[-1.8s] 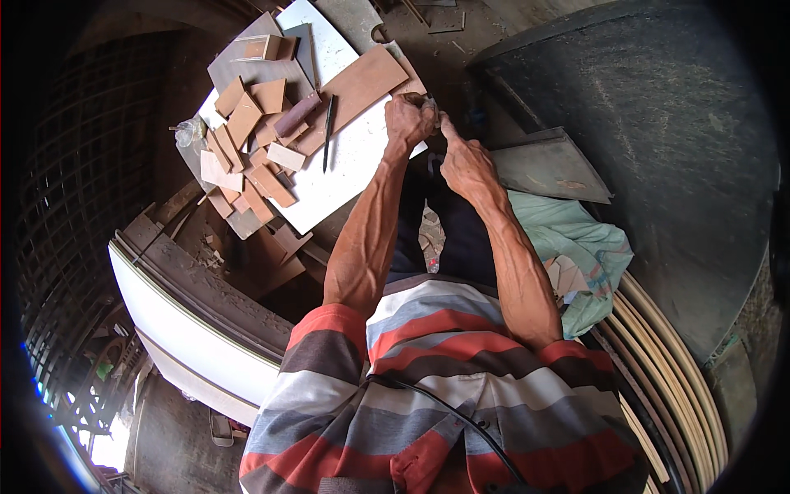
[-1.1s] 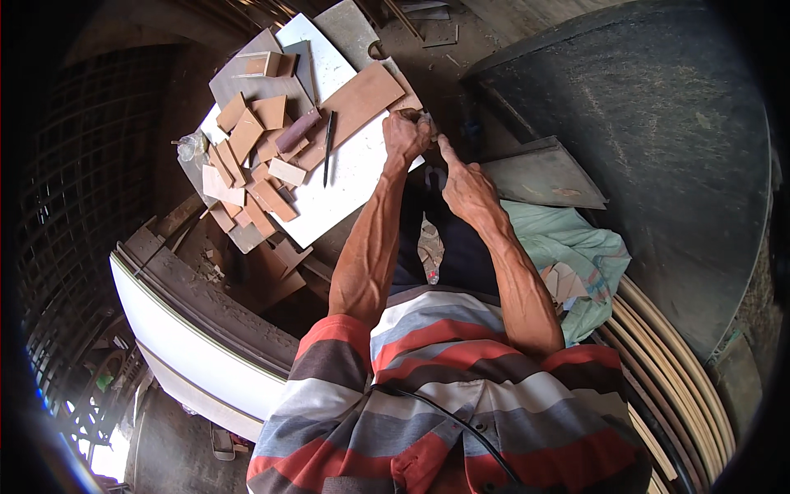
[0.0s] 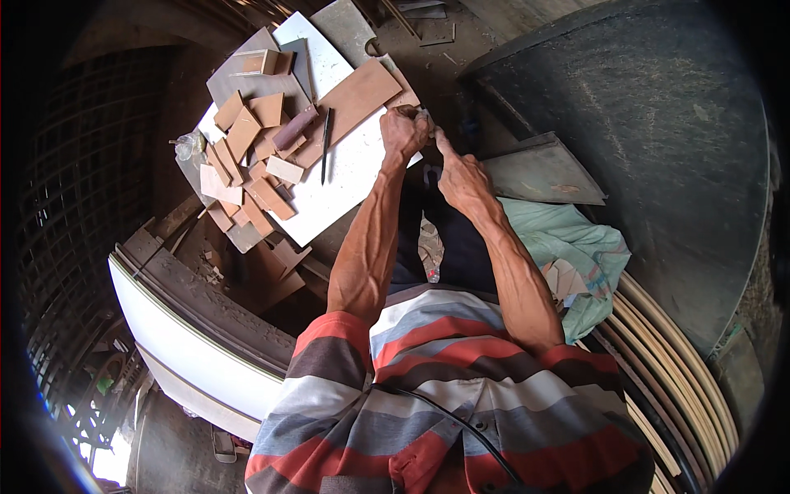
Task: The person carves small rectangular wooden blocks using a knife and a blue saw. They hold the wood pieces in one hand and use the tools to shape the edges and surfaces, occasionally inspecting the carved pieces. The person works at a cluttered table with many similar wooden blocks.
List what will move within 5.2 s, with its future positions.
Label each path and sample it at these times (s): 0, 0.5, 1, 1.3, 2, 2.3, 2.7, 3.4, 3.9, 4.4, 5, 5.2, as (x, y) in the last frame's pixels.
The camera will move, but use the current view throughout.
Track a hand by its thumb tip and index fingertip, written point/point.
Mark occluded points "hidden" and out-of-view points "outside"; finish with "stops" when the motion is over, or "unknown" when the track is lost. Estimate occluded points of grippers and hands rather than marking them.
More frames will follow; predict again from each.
right hand: (450, 174)/(443, 133) (454, 187)/(443, 140) (451, 176)/(440, 132) (452, 177)/(440, 130) (454, 184)/(441, 138) (452, 186)/(442, 141) (445, 173)/(437, 129) (445, 179)/(439, 139) (443, 167)/(437, 128) (446, 171)/(440, 134) (446, 173)/(441, 133) (439, 161)/(438, 118)

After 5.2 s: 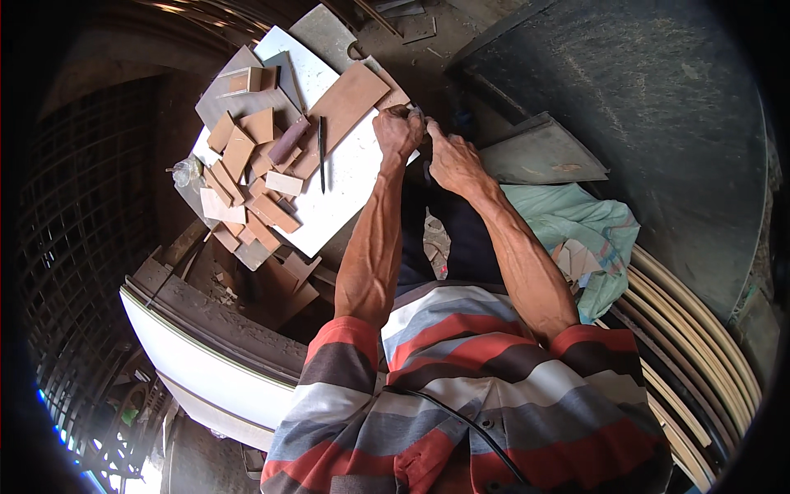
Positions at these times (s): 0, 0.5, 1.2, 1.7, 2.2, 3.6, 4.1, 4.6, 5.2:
dark sanding tool: (426, 138) (433, 153) (449, 157) (440, 136) (441, 136) (434, 128) stops
right hand: (438, 155)/(431, 112) (449, 179)/(441, 137) (458, 194)/(453, 162) (461, 188)/(449, 141) (450, 173)/(441, 136) (455, 171)/(438, 134) (445, 170)/(434, 137) stops

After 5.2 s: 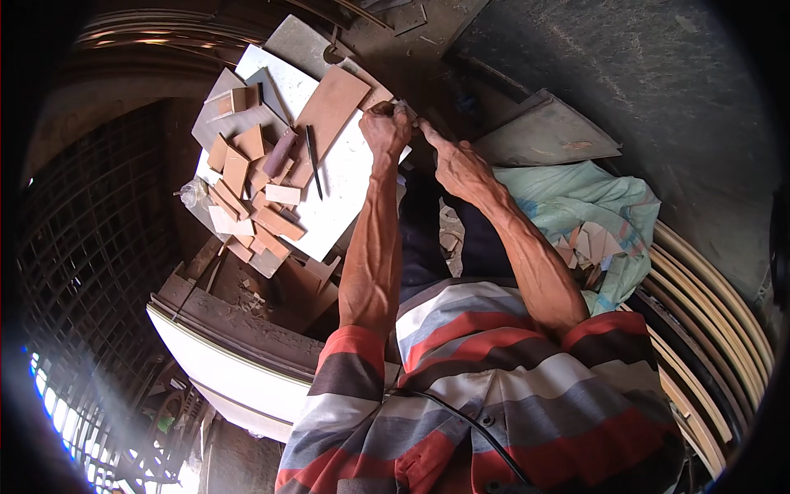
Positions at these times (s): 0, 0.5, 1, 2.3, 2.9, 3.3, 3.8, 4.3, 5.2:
right hand: (446, 159)/(426, 123) (448, 160)/(425, 125) (446, 157)/(423, 120) (450, 163)/(429, 122) (436, 155)/(422, 118) (437, 155)/(425, 120) (436, 155)/(424, 121) (438, 154)/(425, 118) (430, 148)/(419, 118)

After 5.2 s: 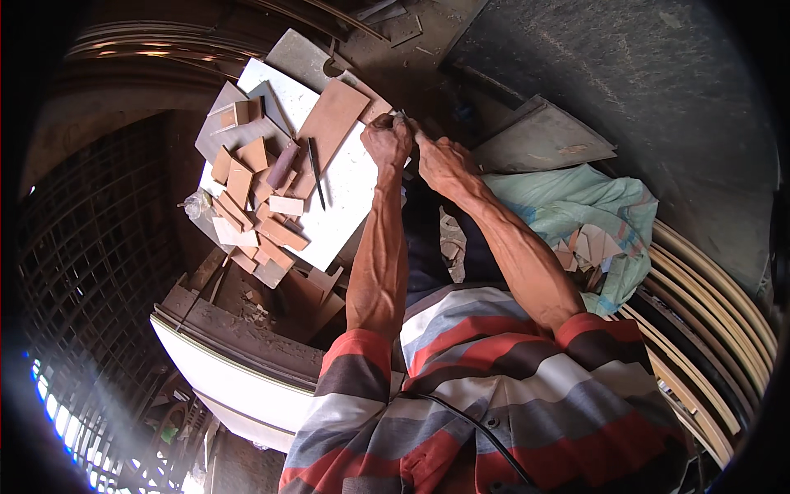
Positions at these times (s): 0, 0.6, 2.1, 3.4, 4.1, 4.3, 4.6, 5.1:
dark sanding tool: (427, 127) (429, 129) (434, 140) (429, 129) (436, 140) (438, 135) (437, 134) (443, 142)
right hand: (428, 158)/(417, 129) (432, 161)/(421, 128) (436, 173)/(425, 140) (430, 161)/(418, 130) (441, 175)/(424, 139) (439, 169)/(421, 140) (445, 171)/(424, 134) (448, 175)/(429, 143)

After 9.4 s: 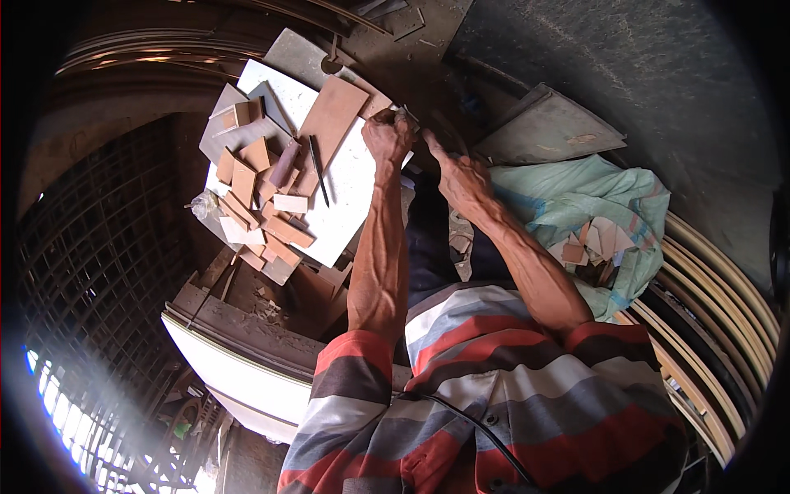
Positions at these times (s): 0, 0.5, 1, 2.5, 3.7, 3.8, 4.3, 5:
right hand: (445, 168)/(431, 134) (444, 168)/(425, 132) (452, 172)/(428, 144) (454, 176)/(438, 146) (454, 178)/(434, 141) (451, 169)/(428, 134) (469, 172)/(452, 155) (453, 176)/(432, 140)

